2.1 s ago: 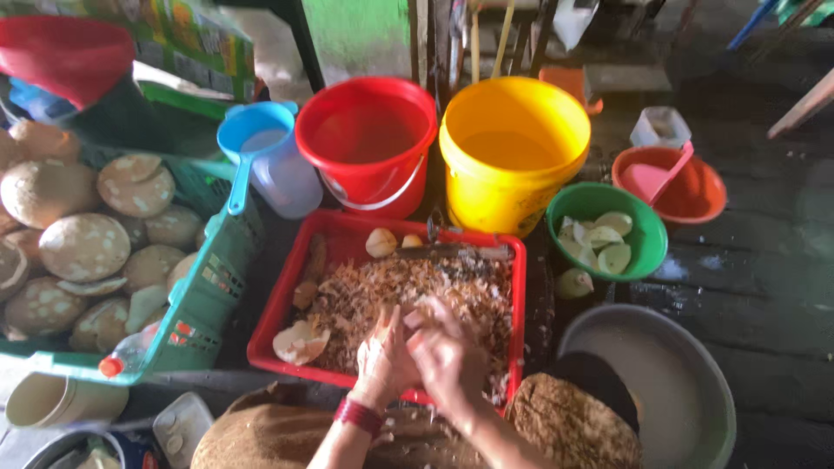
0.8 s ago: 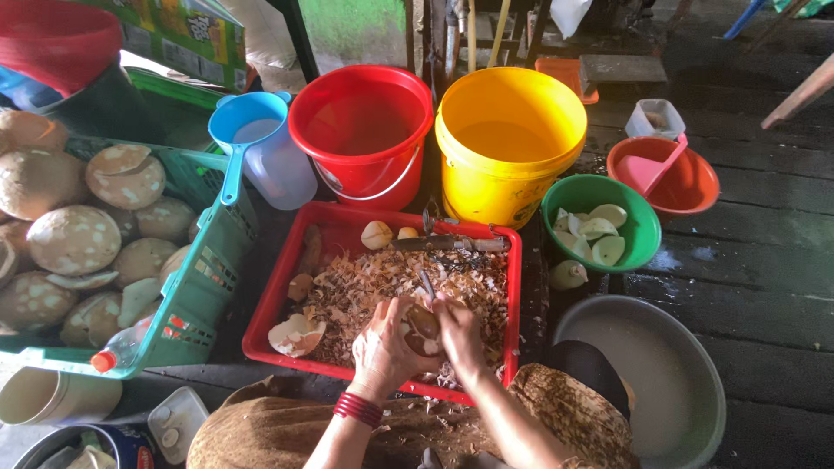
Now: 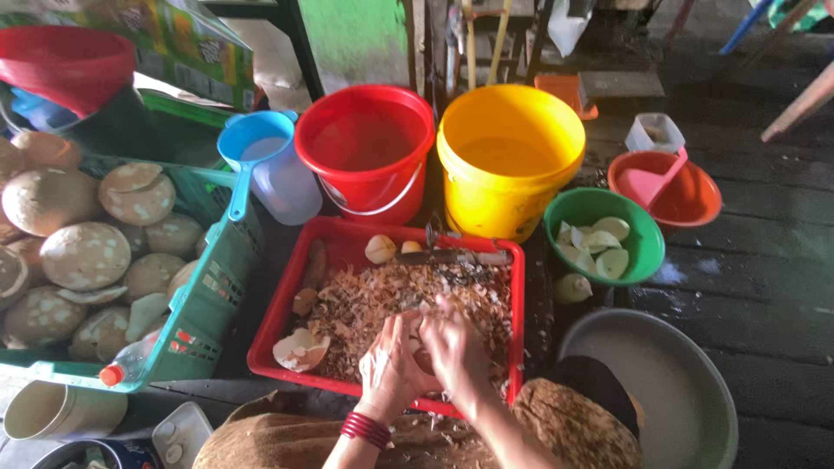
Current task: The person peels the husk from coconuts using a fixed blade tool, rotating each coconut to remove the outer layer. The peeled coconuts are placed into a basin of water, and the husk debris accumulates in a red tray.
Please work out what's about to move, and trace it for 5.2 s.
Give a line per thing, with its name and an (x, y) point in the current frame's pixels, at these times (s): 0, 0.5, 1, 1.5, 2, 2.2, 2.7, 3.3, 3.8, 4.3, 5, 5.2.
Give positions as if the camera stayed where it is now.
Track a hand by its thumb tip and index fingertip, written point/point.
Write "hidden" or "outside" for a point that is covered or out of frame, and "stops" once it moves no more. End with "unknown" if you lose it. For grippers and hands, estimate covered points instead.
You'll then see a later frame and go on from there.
partly peeled brown and white coconut: (420, 344) (429, 337) (422, 338) (417, 325) (423, 346) (421, 346) (421, 339) (411, 329) (416, 339) (415, 336) (417, 336) (430, 346)
small dark-handled peeling knife: (438, 298) (442, 301) (421, 310) (397, 319) (406, 308) (405, 308) (402, 318) (398, 331) (408, 319) (402, 335) (407, 314) (441, 302)
left hand: (435, 353)/(412, 306) (447, 371)/(417, 305) (437, 354)/(419, 302) (448, 355)/(418, 306) (449, 370)/(417, 313) (450, 369)/(421, 322) (446, 374)/(403, 311) (436, 349)/(417, 301) (440, 351)/(418, 304) (441, 361)/(411, 301) (439, 368)/(419, 307) (436, 373)/(429, 308)
right hand: (434, 310)/(432, 309) (437, 309)/(430, 306) (431, 315)/(427, 323) (424, 313)/(427, 310) (424, 321)/(429, 310) (426, 314)/(433, 303) (445, 311)/(435, 325) (418, 326)/(417, 321) (424, 328)/(423, 321) (427, 321)/(428, 324) (436, 316)/(435, 310) (441, 304)/(439, 315)

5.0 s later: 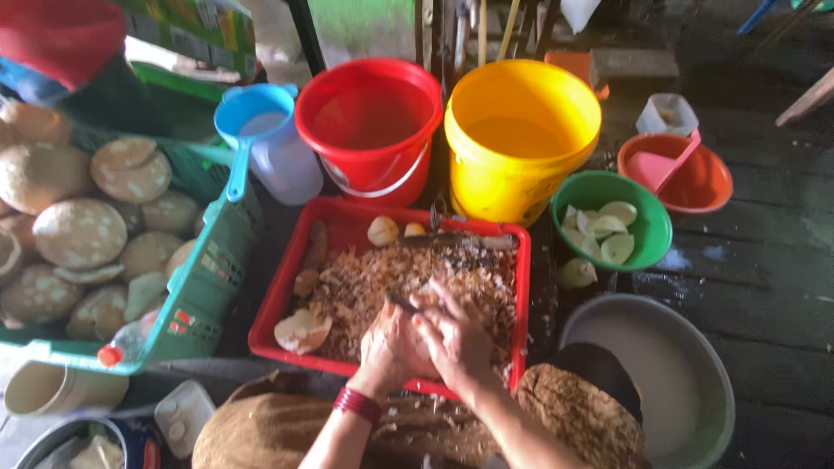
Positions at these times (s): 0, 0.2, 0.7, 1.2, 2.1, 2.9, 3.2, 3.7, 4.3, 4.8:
partly peeled brown and white coconut: (417, 328) (431, 338) (417, 324) (426, 332) (414, 328) (420, 331) (427, 329) (412, 315) (426, 335) (422, 333)
small dark-handled peeling knife: (407, 306) (441, 294) (428, 293) (434, 292) (442, 289) (434, 288) (433, 288) (391, 311) (417, 303) (435, 296)
left hand: (440, 361)/(419, 299) (437, 365)/(429, 300) (434, 350)/(410, 293) (431, 342)/(413, 296) (439, 372)/(399, 300) (440, 353)/(413, 301) (442, 355)/(414, 302) (435, 337)/(410, 303) (441, 361)/(421, 307) (444, 360)/(404, 304)
right hand: (436, 308)/(435, 301) (441, 295)/(438, 306) (440, 301)/(428, 310) (435, 298)/(427, 308) (447, 301)/(437, 297) (442, 303)/(436, 311) (431, 305)/(428, 302) (418, 316)/(423, 309) (440, 307)/(441, 298) (447, 305)/(431, 306)

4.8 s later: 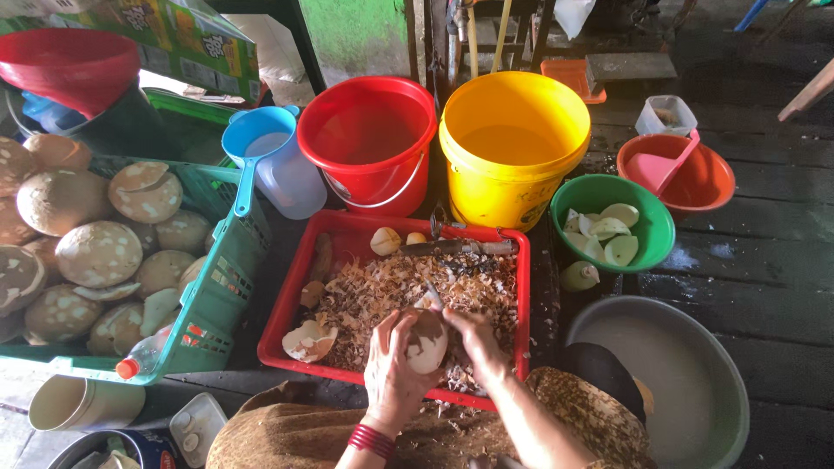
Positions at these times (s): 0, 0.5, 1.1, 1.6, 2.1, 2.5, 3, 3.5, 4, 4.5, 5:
small dark-handled peeling knife: (437, 304) (407, 323) (426, 306) (442, 293) hidden hidden hidden (420, 293) (426, 306) (450, 291) (430, 308)
left hand: (446, 366)/(405, 311) (439, 348)/(406, 304) (442, 360)/(415, 308) (437, 370)/(417, 303) (442, 354)/(414, 306) (439, 347)/(420, 304) (439, 357)/(417, 308) (438, 367)/(415, 309) (437, 364)/(384, 304) (437, 371)/(406, 301) (442, 360)/(418, 309)
right hand: (448, 312)/(433, 313) (438, 309)/(435, 303) (435, 307)/(437, 301) (446, 306)/(432, 309) (430, 324)/(431, 316) (422, 317)/(424, 312) (416, 309)/(421, 294) (430, 310)/(428, 317) (448, 309)/(441, 313) (450, 310)/(438, 316) (432, 312)/(428, 313)

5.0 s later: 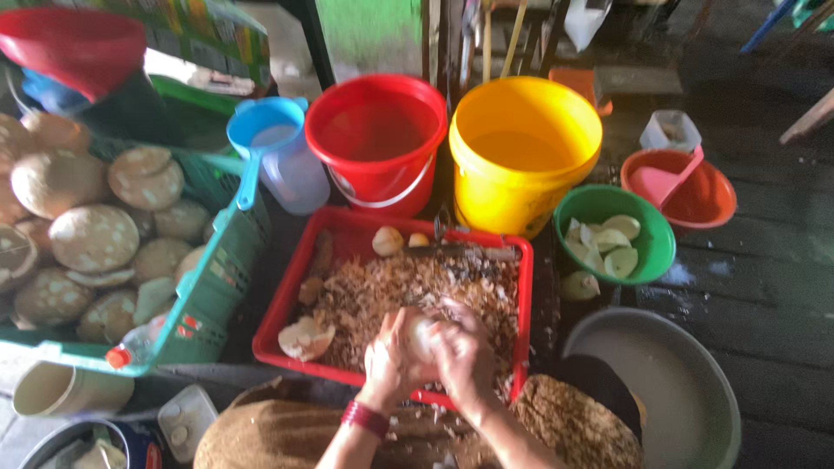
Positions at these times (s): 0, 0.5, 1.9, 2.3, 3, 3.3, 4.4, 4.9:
partly peeled brown and white coconut: (422, 340) (417, 344) (420, 337) (408, 329) (420, 335) (409, 331) (435, 340) (425, 340)
small dark-handled peeling knife: (434, 308) (414, 323) (431, 293) (392, 328) (389, 340) (388, 347) (439, 293) (440, 300)
left hand: (445, 362)/(422, 308) (449, 365)/(422, 308) (435, 361)/(411, 309) (427, 339)/(408, 306) (443, 353)/(403, 305) (430, 335)/(405, 298) (443, 365)/(425, 304) (448, 355)/(422, 307)
right hand: (437, 312)/(432, 313) (441, 316)/(441, 314) (431, 317)/(424, 320) (410, 347)/(413, 334) (424, 330)/(426, 321) (431, 330)/(435, 312) (442, 312)/(422, 310) (447, 308)/(443, 309)

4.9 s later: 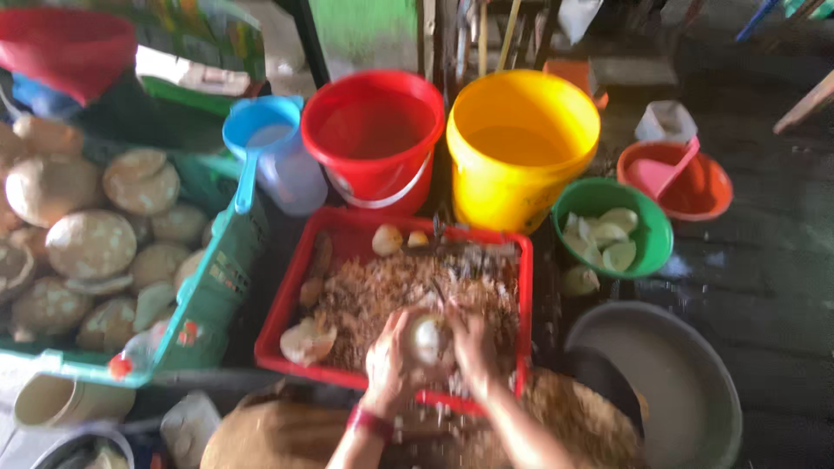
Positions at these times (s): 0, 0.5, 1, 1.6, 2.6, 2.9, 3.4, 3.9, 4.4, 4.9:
small dark-handled peeling knife: (442, 300) (402, 331) (424, 312) (447, 291) (406, 329) (436, 304) (420, 319) (402, 337) (419, 283) (445, 297)
left hand: (451, 355)/(424, 307) (446, 355)/(420, 309) (447, 356)/(421, 307) (442, 365)/(401, 307) (442, 336)/(423, 299) (448, 358)/(424, 307) (448, 375)/(418, 310) (442, 353)/(418, 296) (443, 363)/(418, 301) (449, 367)/(435, 306)
right hand: (449, 307)/(445, 309) (425, 320)/(428, 303) (433, 310)/(439, 292) (445, 309)/(438, 311) (426, 320)/(429, 302) (431, 314)/(434, 309) (434, 315)/(432, 305) (437, 310)/(439, 299) (433, 306)/(434, 298) (446, 294)/(434, 303)

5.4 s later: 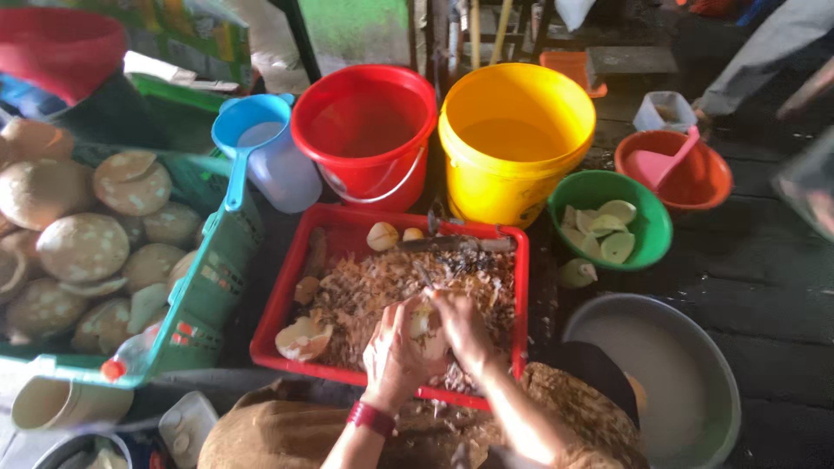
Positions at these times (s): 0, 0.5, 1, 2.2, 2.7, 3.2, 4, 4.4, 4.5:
small dark-handled peeling knife: (426, 283) (394, 328) hidden (439, 291) stops
right hand: (437, 305)/(427, 320) (427, 323)/(425, 314) (431, 308)/(434, 306) (451, 307)/(438, 306) (449, 308)/(434, 302) (450, 310)/(435, 301) (448, 311)/(439, 310) stops

